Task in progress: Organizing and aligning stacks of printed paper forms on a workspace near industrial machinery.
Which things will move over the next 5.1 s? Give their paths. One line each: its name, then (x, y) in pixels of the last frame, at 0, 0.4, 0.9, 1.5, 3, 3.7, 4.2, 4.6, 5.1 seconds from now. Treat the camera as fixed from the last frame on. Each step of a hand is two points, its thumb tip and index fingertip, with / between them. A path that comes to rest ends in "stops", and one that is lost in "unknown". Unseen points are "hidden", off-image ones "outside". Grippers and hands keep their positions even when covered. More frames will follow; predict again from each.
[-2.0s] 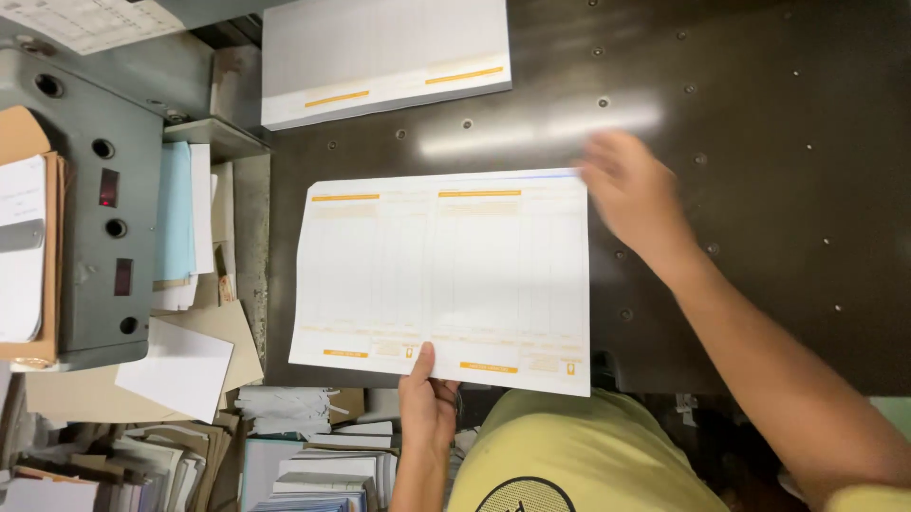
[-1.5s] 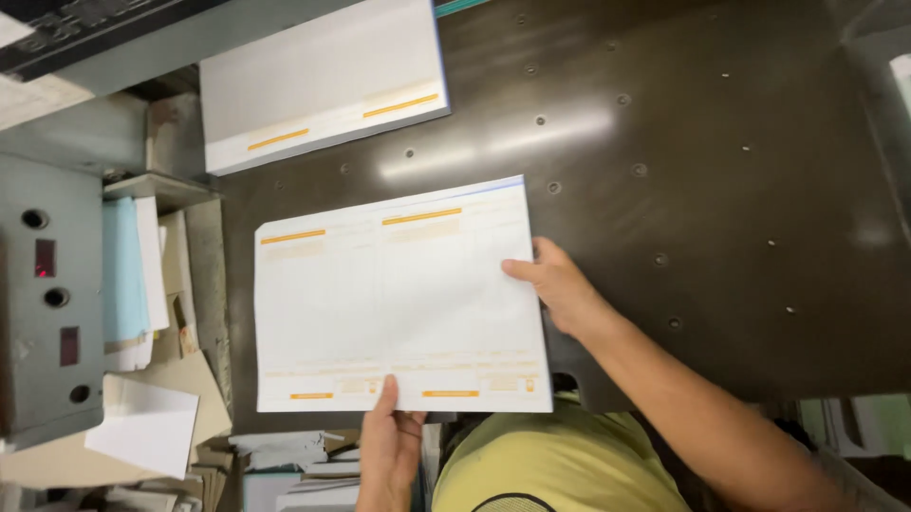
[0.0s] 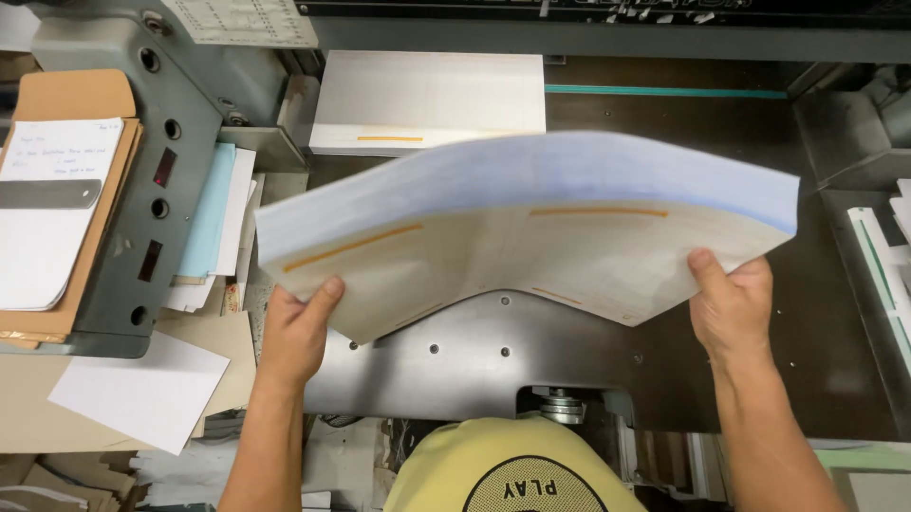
stack of white forms with orange print: (520, 220) (524, 254) (521, 268) (526, 278) (672, 311) (610, 313) (571, 348) (535, 378) (509, 371)
left hand: (343, 281)/(344, 256) (348, 292)/(340, 268) (361, 306)/(334, 262) (366, 317)/(357, 297) (644, 239)/(643, 198) (530, 394)/(518, 344) (447, 405)/(412, 393) (429, 451)/(423, 413) (380, 434)/(380, 387)
right hand: (694, 247)/(692, 222) (723, 264)/(715, 232) (706, 272)/(713, 241) (696, 278)/(704, 251) (721, 464)/(724, 465) (708, 456)/(686, 442) (567, 462)/(572, 438) (580, 441)/(560, 420) (601, 426)/(608, 397)

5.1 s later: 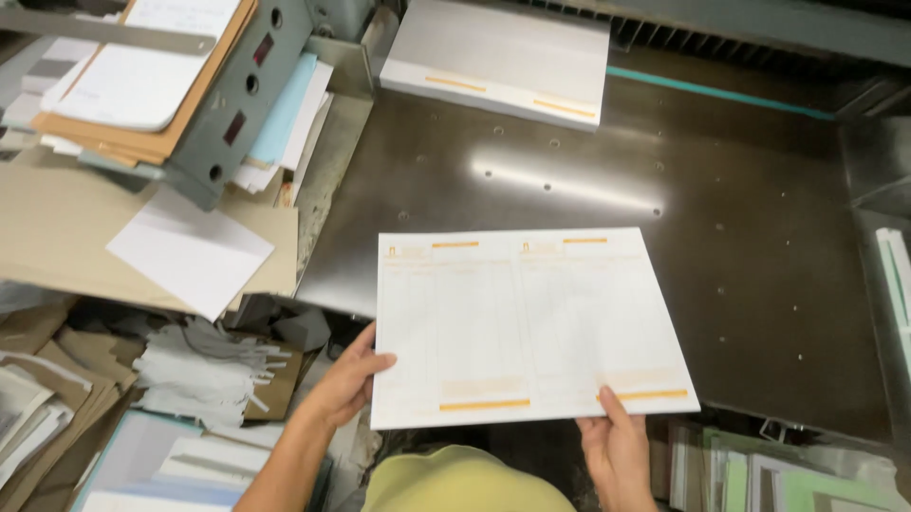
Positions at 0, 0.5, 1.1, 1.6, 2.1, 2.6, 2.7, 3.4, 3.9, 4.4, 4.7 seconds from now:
stack of white forms with orange print: (527, 324) (567, 130) (538, 81) (519, 71) (506, 56) (491, 54) (497, 53) (505, 63) (511, 67) (514, 60) (518, 67)
left hand: (393, 358)/(397, 321) (383, 146)/(450, 138) (404, 105)/(459, 87) (410, 108)/(455, 85) (418, 103)/(463, 93) (442, 89)/(438, 105) (451, 71)/(438, 89) (447, 247)/(446, 237) (470, 269)/(469, 254) (471, 273)/(471, 260) (473, 273)/(475, 262)
right hand: (605, 393)/(614, 371) (632, 218)/(632, 203) (621, 158)/(617, 152) (618, 144)/(612, 140) (587, 86)/(584, 86) (596, 117)/(636, 94) (587, 126)/(633, 96) (583, 110)/(606, 98) (603, 83)/(596, 101) (618, 65)/(598, 96) (593, 105)/(597, 109)

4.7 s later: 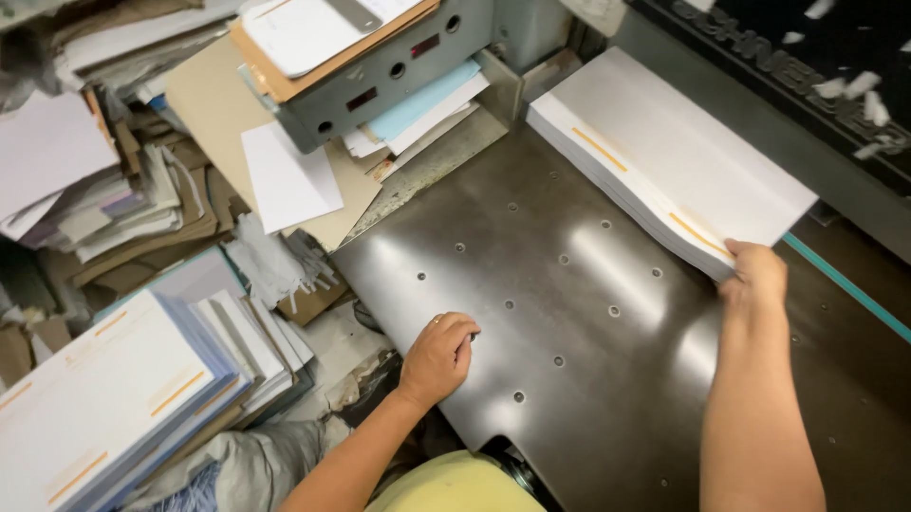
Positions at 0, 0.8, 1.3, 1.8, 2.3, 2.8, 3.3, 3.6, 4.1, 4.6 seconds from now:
stack of white forms with orange print: (93, 405) (93, 405) (93, 405) (104, 433) (109, 420) stops
left hand: (465, 340)/(474, 330) (491, 328)/(497, 302) (254, 416)/(213, 388) (229, 419)/(221, 399) (224, 411)/(228, 397) (222, 407)/(224, 390) (221, 406)/(221, 389) (221, 405)/(222, 389) (222, 407)/(222, 389) outside/(278, 478)

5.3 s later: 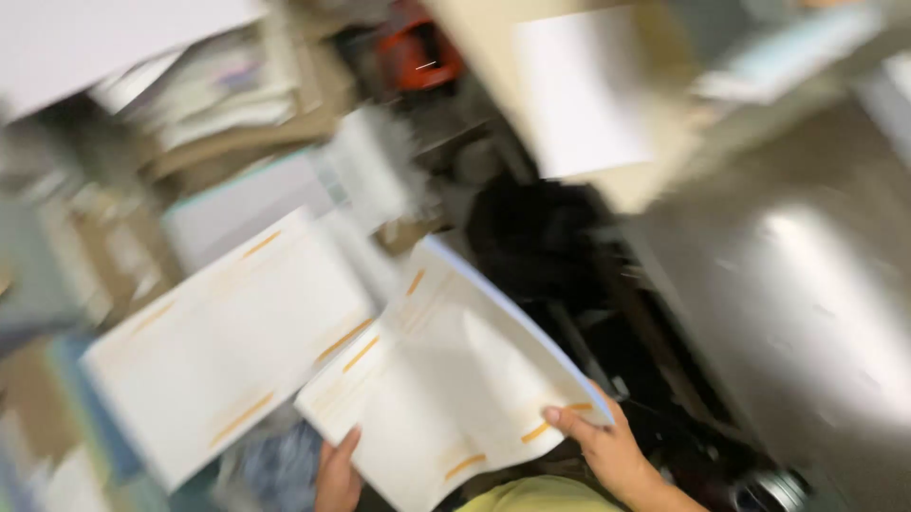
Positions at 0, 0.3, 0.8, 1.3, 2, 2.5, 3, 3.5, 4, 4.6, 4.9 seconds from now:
stack of white forms with orange print: (448, 384) (664, 351) (839, 319) (739, 307) outside (908, 369) (891, 372) (894, 360) (904, 355) (879, 363) (882, 363)
left hand: (358, 430)/(351, 409) (470, 345)/(463, 305) (668, 366)/(650, 344) (645, 352)/(622, 328) (730, 344)/(769, 265) (736, 314)/(794, 255) (739, 315)/(737, 241) (747, 298)/(745, 245) (742, 313)/(763, 251) (733, 311)/(765, 266) (734, 304)/(762, 265)
right hand: (555, 404)/(557, 377) (787, 450)/(788, 437) outside (698, 504)/(656, 487) outside outside outside outside outside (893, 511)/(885, 508) (892, 511)/(881, 508)

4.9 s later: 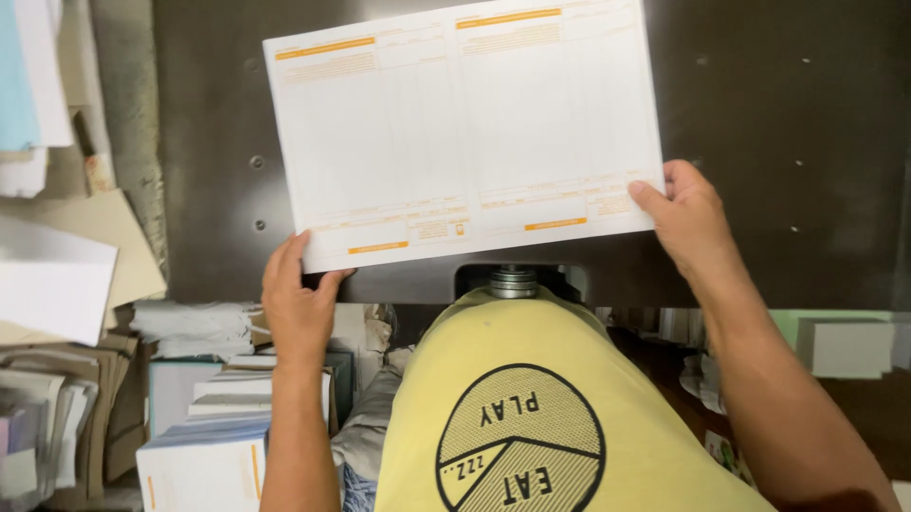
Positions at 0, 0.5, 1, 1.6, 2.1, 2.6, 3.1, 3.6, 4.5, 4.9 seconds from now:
stack of white forms with orange print: (467, 131) (467, 145) (440, 199) (439, 214) (419, 222) (416, 201) (438, 230) (445, 207) (402, 81) (384, 134)
left hand: (343, 268)/(305, 235) (352, 282)/(278, 240) (306, 299)/(281, 283) (298, 296)/(286, 283) (286, 295)/(279, 283) (293, 324)/(295, 298) (301, 272)/(312, 261) (295, 232)/(307, 229) (179, 248)/(201, 210) (176, 252)/(72, 202)
right hand: (633, 184)/(636, 179) (649, 173)/(669, 155) (594, 267)/(621, 233) (583, 89)/(563, 96) (539, 105)/(555, 68) (537, 35)/(533, 42) (555, 108)/(547, 73) (549, 85)/(539, 94) outside outside

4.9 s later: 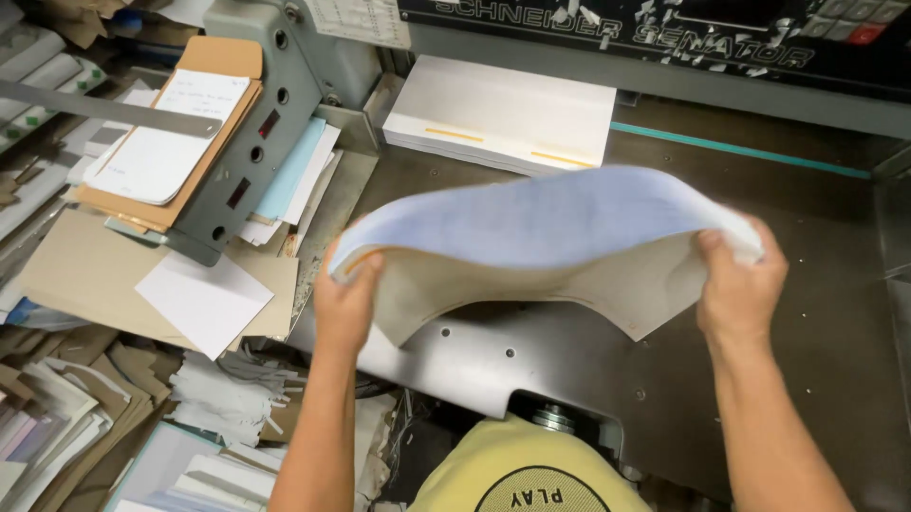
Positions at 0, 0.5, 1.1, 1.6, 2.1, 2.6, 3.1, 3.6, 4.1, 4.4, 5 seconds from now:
stack of white forms with orange print: (541, 256) (542, 240) (539, 266) (540, 267) (545, 273) (546, 264) (551, 279) (533, 290) (493, 293) (480, 317) (470, 337)
left hand: (388, 266)/(353, 217) (390, 267)/(377, 241) (375, 277)/(360, 239) (377, 282)/(356, 240) (399, 292)/(362, 247) (390, 298)/(379, 276) (386, 304)/(378, 282) (418, 253)/(400, 246) (396, 363)/(375, 359) (495, 415)/(483, 411) (417, 397)/(430, 402)
right hand: (696, 241)/(712, 210) (686, 264)/(694, 252) (728, 246)/(731, 220) (725, 269)/(716, 240) (709, 277)/(716, 242) (718, 273)/(723, 245) (722, 288)/(727, 260) (647, 335)/(639, 321) (594, 335)/(581, 333) (594, 350)/(568, 349) (560, 339)/(546, 312)

